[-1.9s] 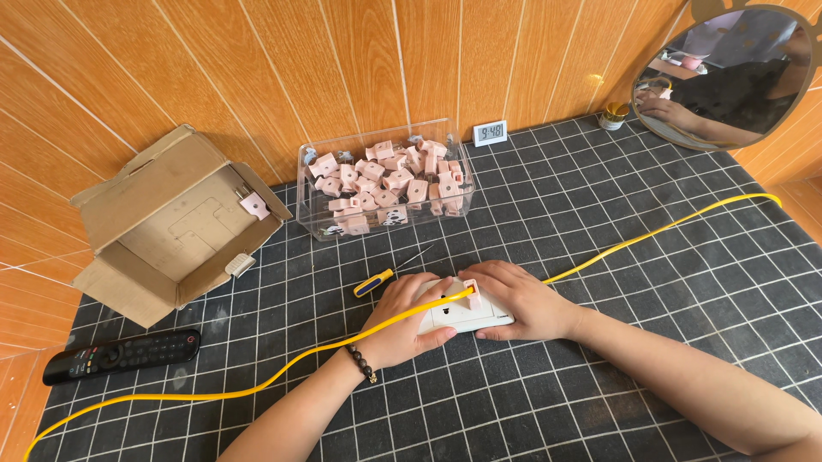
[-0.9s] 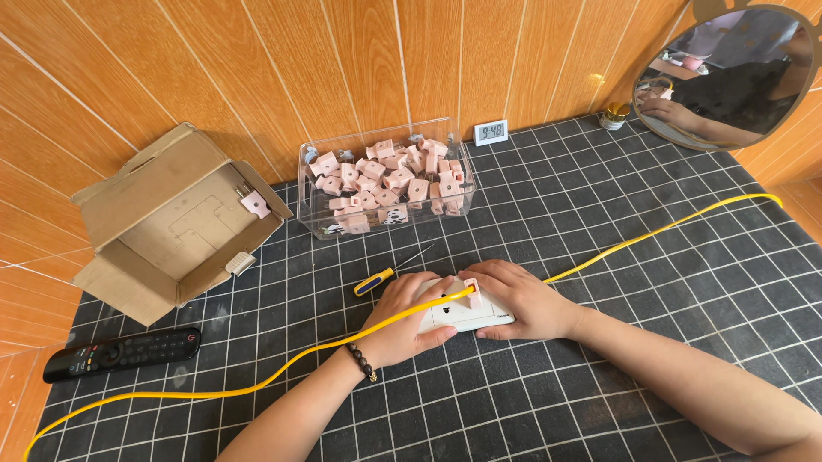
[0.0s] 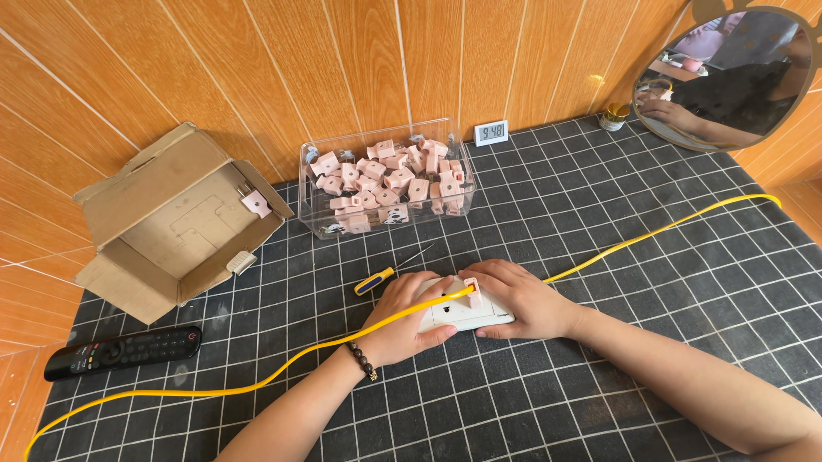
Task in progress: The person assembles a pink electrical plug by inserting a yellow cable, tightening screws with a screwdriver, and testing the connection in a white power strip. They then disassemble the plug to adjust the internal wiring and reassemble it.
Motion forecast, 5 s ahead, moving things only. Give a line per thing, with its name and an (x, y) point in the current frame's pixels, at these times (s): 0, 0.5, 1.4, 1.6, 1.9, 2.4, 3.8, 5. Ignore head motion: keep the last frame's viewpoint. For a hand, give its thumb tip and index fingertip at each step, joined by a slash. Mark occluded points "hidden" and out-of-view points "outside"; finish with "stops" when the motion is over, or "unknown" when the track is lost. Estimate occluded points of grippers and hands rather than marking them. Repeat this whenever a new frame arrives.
white power strip: (464, 308) (463, 308) (463, 307) (463, 307) (463, 307) (463, 308) (462, 308) (557, 200)
pink plug body: (473, 291) (473, 291) (473, 291) (473, 291) (473, 291) (473, 291) (473, 291) (461, 310)
left hand: (452, 330)/(455, 275) (453, 330)/(454, 271) (453, 330)/(452, 270) (453, 330)/(453, 272) (453, 330)/(456, 275) (453, 330)/(453, 270) (452, 330)/(452, 270) (457, 330)/(476, 314)
right hand: (474, 337)/(462, 276) (475, 336)/(461, 274) (474, 337)/(462, 274) (475, 337)/(463, 272) (474, 337)/(462, 276) (475, 336)/(463, 273) (475, 337)/(462, 271) (539, 221)/(597, 181)

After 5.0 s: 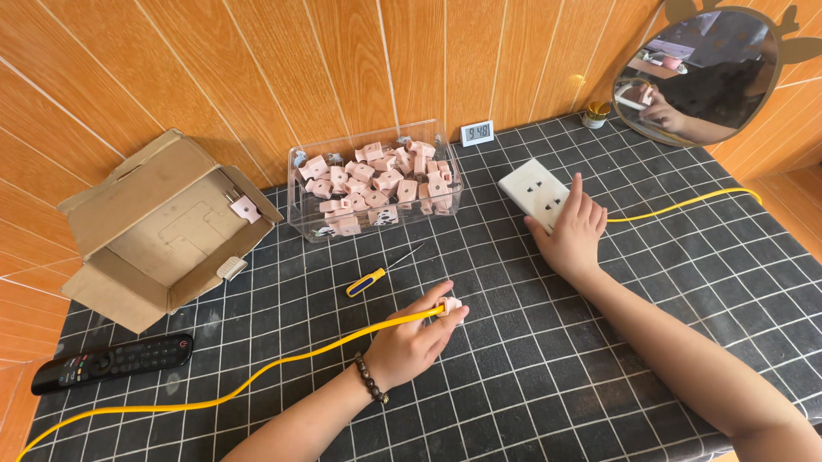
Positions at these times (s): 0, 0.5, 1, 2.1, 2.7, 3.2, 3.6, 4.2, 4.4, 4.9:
pink plug body: (451, 307) (428, 263) (440, 269) (455, 244) (454, 246) (456, 247) (454, 248) (454, 245) (457, 250) (460, 253)
yellow cable: (247, 382) (243, 375) (249, 368) (252, 353) (250, 353) (251, 352) (252, 353) (253, 354) (256, 363) (260, 361)
yellow-handled screwdriver: (376, 276) (376, 276) (376, 276) (372, 253) (389, 266) (390, 267) (393, 269) (399, 271) (398, 268) (392, 272)
left hand: (448, 326)/(466, 310) (438, 307)/(447, 285) (453, 318)/(455, 276) (374, 255)/(372, 245) (387, 275)/(393, 258) (386, 273)/(395, 262) (390, 279)/(406, 266) (397, 279)/(407, 258) (393, 284)/(404, 267) (389, 274)/(399, 262)
right hand: (526, 218)/(580, 177) (480, 274)/(479, 255) (444, 266)/(430, 268) (464, 240)/(444, 228) (470, 240)/(445, 229) (471, 242)/(444, 229) (471, 243)/(444, 229) (460, 244)/(449, 228) (458, 250)/(452, 233) (451, 258)/(451, 235)

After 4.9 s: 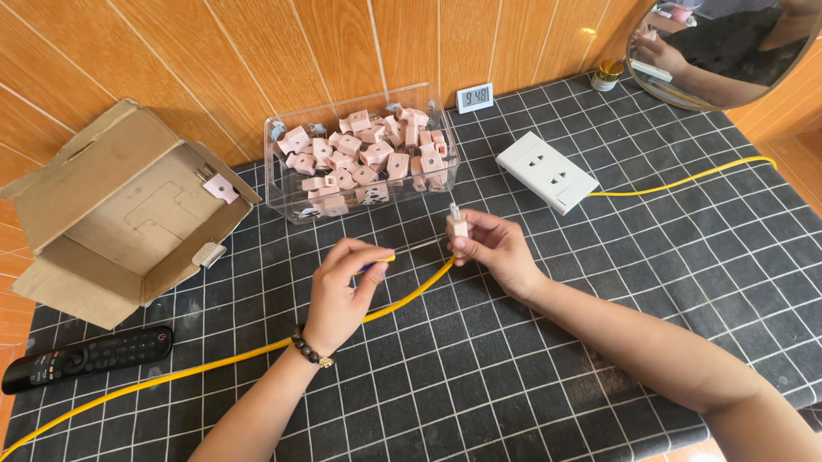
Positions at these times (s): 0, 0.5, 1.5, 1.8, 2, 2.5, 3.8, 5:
left hand: (381, 261)/(391, 248) (375, 254)/(383, 248) (379, 254)/(386, 256) (372, 250)/(385, 251) (379, 258)/(383, 228) (376, 254)/(384, 244) stops

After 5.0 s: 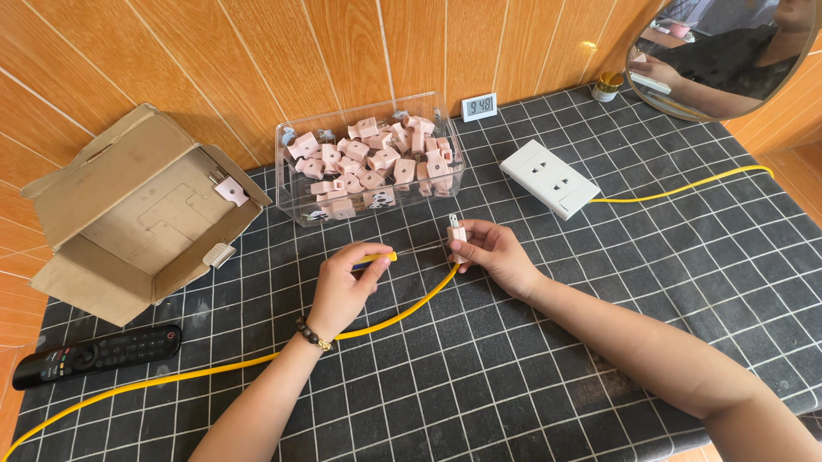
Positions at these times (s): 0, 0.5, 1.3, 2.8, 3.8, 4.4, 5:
pink plug body: (457, 240) (458, 240) (456, 240) (477, 234) (480, 209) stops
pink plug cover half: hidden hidden hidden (502, 212) (511, 198) (474, 230) (468, 227)
yellow-handled screwdriver: (387, 257) (388, 261) (386, 261) (411, 323) stops
left hand: (386, 257)/(391, 249) (383, 256)/(391, 254) (392, 265)/(393, 252) (423, 305)/(421, 297) stops
right hand: (449, 245)/(446, 231) (449, 243)/(446, 229) (448, 244)/(445, 230) (470, 219)/(476, 207) (489, 202)/(493, 188) (489, 243)/(492, 227) (488, 303)/(482, 297)

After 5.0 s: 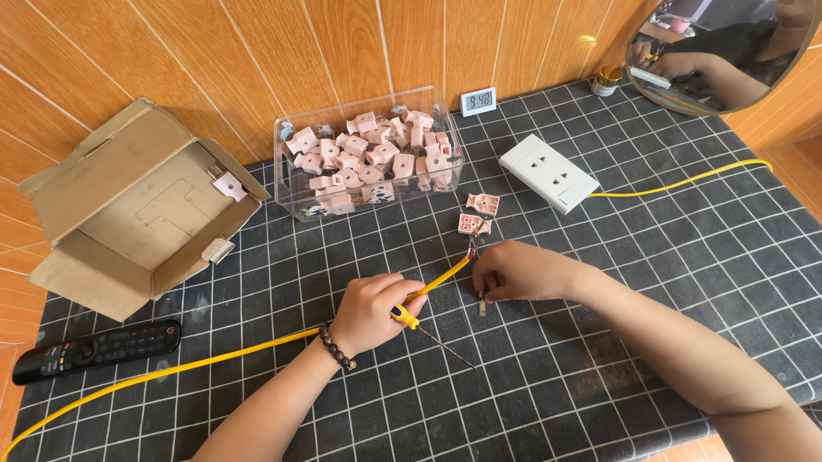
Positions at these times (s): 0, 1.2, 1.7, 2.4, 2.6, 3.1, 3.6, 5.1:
yellow-handled screwdriver: (410, 320) (412, 316) (414, 316) (413, 312) (413, 309) (401, 263) stops
small metal plug prong: (483, 303) (432, 240) stops
left hand: (424, 298)/(424, 288) (425, 298)/(424, 286) (426, 298)/(425, 287) (425, 301)/(425, 286) (427, 298)/(427, 283) (402, 272)/(404, 256) (400, 269)/(406, 257) (401, 265)/(408, 247)
right hand: (489, 299)/(483, 292) (474, 238)/(460, 229) (472, 234)/(456, 225) (484, 225)/(464, 228) (478, 225)/(465, 226) (475, 223)/(464, 226) (471, 227)/(461, 233) (466, 229)/(462, 233)

